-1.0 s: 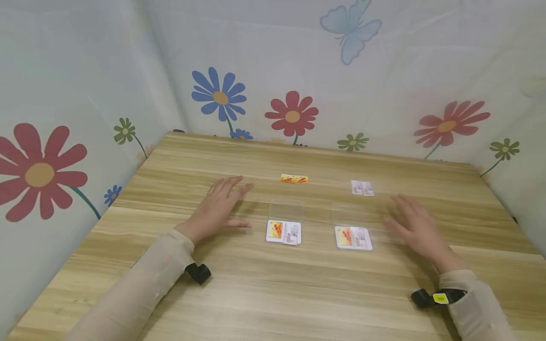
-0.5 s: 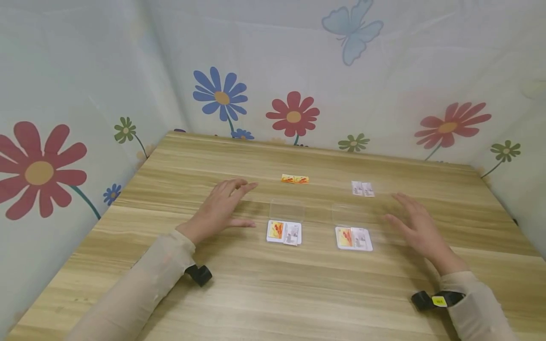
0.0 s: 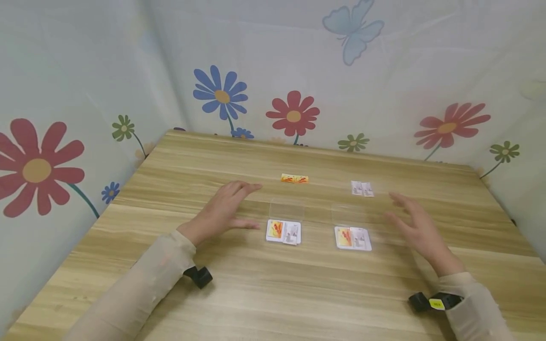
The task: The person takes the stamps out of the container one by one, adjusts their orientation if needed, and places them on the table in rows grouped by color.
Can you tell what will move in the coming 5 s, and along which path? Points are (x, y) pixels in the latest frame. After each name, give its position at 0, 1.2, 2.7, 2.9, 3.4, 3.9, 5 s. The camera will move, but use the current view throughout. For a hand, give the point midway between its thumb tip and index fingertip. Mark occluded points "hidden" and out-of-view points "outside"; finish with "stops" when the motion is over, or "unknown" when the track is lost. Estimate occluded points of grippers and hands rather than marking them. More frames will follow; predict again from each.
left hand: (256, 206) (261, 214) (264, 227) stops
right hand: (380, 202) (358, 210) (306, 217) (302, 216) (292, 216) (282, 219) (271, 223)

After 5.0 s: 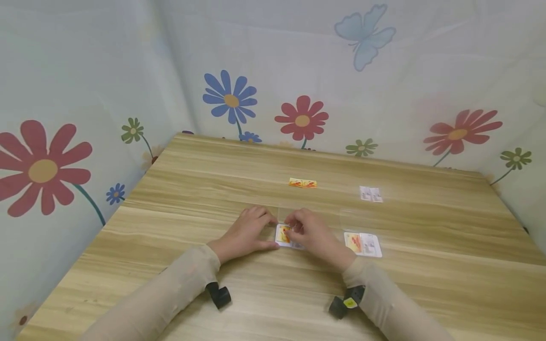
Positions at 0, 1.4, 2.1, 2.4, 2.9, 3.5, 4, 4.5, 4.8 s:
yellow and red stamp: (285, 235) (286, 235) (286, 236) (286, 236) (288, 236) (290, 232) (293, 225) (292, 220) (294, 218)
right hand: (281, 227) (280, 230) (281, 227) (281, 227) (284, 226) (287, 223) (291, 218) (295, 215) (296, 212)

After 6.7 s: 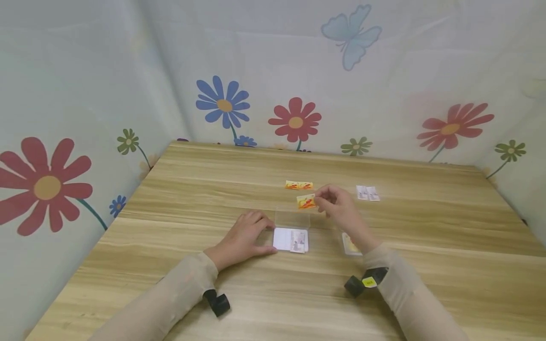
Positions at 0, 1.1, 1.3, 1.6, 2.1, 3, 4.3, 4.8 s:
yellow and red stamp: (306, 202) (317, 184) (317, 184) (318, 181) (321, 177) (323, 180) (321, 185) (320, 186)
right hand: (308, 197) (319, 182) (319, 181) (320, 178) (322, 175) (323, 179) (322, 185) (322, 186)

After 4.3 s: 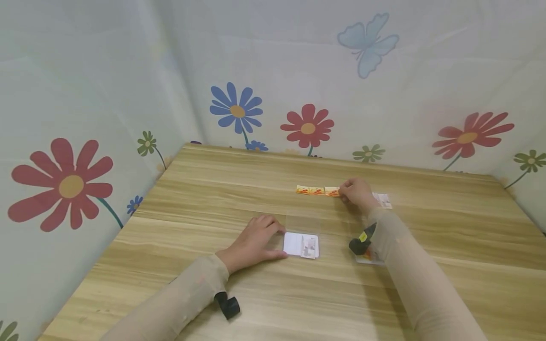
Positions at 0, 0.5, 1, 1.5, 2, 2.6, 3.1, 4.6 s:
right hand: (334, 192) (334, 193) (334, 191) (332, 185) (332, 186) (327, 196) (325, 205) (313, 223)

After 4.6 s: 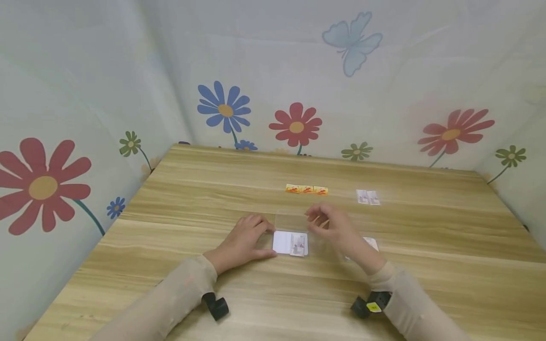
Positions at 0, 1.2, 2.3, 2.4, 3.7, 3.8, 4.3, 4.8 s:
right hand: (301, 219) (294, 236) (294, 238) (294, 238) (296, 233) (297, 232) (300, 227) (302, 225)

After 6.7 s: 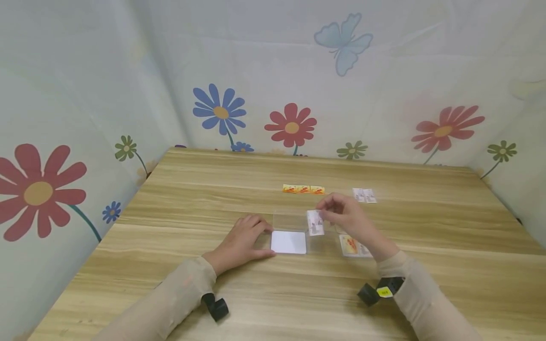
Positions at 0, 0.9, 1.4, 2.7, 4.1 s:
pale pinkish-white stamp: (316, 223) (327, 213) (334, 206) (355, 189) (373, 191)
right hand: (312, 210) (324, 200) (330, 194) (350, 177) (368, 181)

